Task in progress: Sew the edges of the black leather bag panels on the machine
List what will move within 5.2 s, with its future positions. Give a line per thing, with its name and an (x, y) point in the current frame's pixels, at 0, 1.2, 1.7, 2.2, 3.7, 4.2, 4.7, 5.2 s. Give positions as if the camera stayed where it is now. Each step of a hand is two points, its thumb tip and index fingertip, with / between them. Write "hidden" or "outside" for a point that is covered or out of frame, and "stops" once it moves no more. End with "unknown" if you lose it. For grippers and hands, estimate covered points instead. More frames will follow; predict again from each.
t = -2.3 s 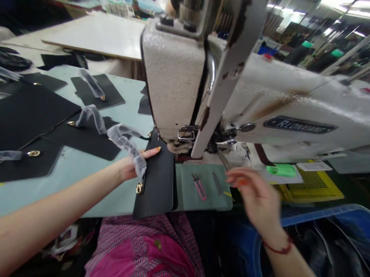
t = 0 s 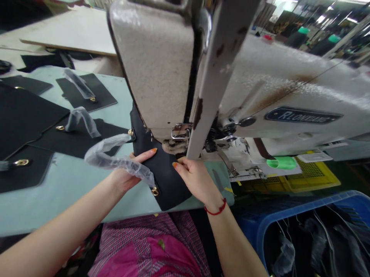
black leather bag panel with wrapped handle: (162, 163) (160, 162) (161, 160) (160, 158) (151, 157) (154, 158) stops
left hand: (158, 153)/(160, 148) (164, 160)/(160, 152) (163, 160)/(160, 153) (163, 157)/(160, 151) (130, 143)/(140, 142) (160, 174)/(162, 166) (161, 179)/(158, 192) unknown
right hand: (175, 163)/(175, 173) (183, 156)/(188, 165) (183, 154)/(185, 161) (182, 154)/(184, 158) (171, 178)/(166, 185) (171, 182)/(161, 184) (173, 186)/(168, 198) (173, 182)/(170, 195)

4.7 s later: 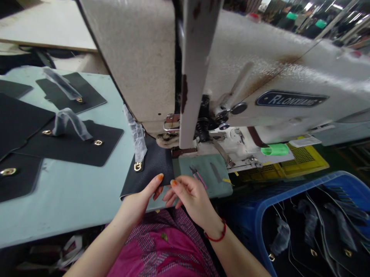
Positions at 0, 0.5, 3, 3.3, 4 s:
black leather bag panel with wrapped handle: (150, 156) (149, 158) (129, 153) (127, 158) (123, 157)
right hand: (172, 181)/(168, 193) (172, 178)/(169, 190) (169, 183)/(167, 190) (176, 174)/(172, 173) (161, 155)/(167, 172)

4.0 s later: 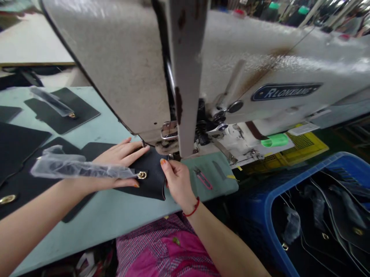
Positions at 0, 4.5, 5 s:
black leather bag panel with wrapped handle: (124, 168) hidden (103, 176)
right hand: (163, 161)/(171, 177) (177, 186)/(175, 200) (176, 189)/(178, 201)

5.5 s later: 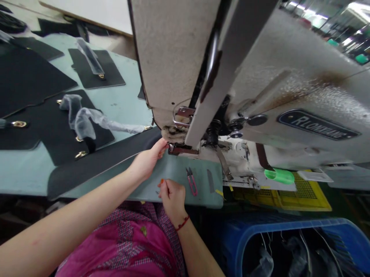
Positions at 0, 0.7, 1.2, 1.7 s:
black leather bag panel with wrapped handle: (107, 160) (102, 174) (109, 179) (139, 203)
left hand: (168, 141)/(164, 150) (151, 166)/(152, 169) unknown
right hand: (163, 181)/(158, 190) (171, 159)/(161, 162) (159, 144)/(156, 163) (164, 149)/(167, 165)

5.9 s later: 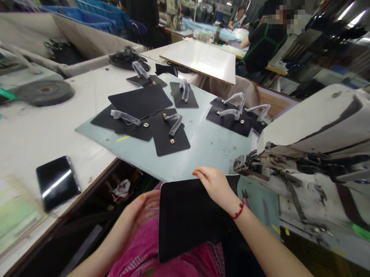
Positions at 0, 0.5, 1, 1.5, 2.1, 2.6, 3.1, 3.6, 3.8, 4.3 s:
pink thread snips: (246, 201) (246, 201) (245, 204) (218, 208) (192, 193) (187, 190) (187, 187) (187, 191) (187, 188) (202, 186)
right hand: (197, 172)/(193, 176) (260, 201)/(262, 196) (251, 210)/(255, 214) (226, 215)/(220, 212) (193, 200)/(194, 194) (187, 194)/(186, 187) (191, 190)/(189, 189) (185, 198)/(185, 189) (191, 190)/(190, 188) (207, 191)/(204, 186)

